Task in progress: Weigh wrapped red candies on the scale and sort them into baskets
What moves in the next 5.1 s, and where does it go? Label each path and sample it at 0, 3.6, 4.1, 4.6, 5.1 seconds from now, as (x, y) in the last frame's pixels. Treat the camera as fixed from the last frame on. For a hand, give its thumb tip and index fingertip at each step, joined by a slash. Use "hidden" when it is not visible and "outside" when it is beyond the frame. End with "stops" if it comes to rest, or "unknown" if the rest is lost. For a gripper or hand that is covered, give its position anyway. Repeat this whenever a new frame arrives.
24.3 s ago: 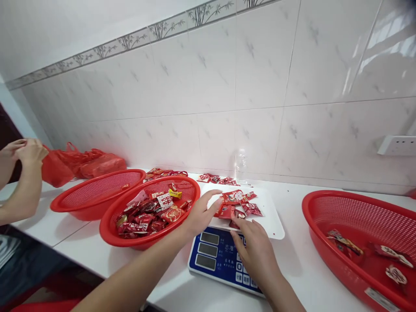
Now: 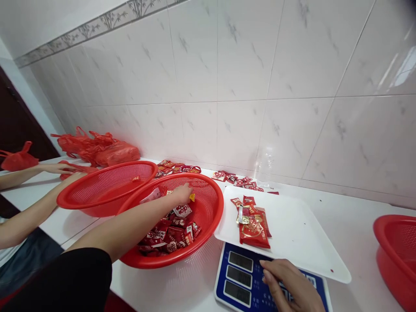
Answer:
red and gold candy packets: (254, 228) (254, 228) (254, 228) (281, 223) (295, 217)
yellow wrapped candy: (192, 197) (248, 228) stops
left hand: (189, 201)/(191, 196) (135, 161)/(127, 168) (189, 168)/(188, 167) (277, 245)/(284, 209) (298, 240)/(288, 219)

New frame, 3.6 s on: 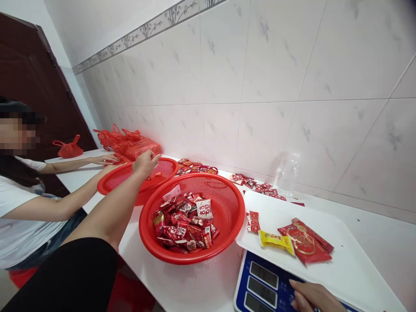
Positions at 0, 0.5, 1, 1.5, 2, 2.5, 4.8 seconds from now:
red and gold candy packets: (306, 242) (306, 242) (332, 240) (348, 235) (318, 243) (295, 220) hidden
yellow wrapped candy: (276, 241) (276, 241) (276, 241) (276, 241) (277, 230) (277, 220) hidden
left hand: (161, 156)/(155, 161) (211, 166)/(208, 165) (309, 261)/(317, 221) (335, 260)/(320, 233) (297, 259)/(285, 236) (261, 222)/(275, 219) (181, 165)/(178, 156)

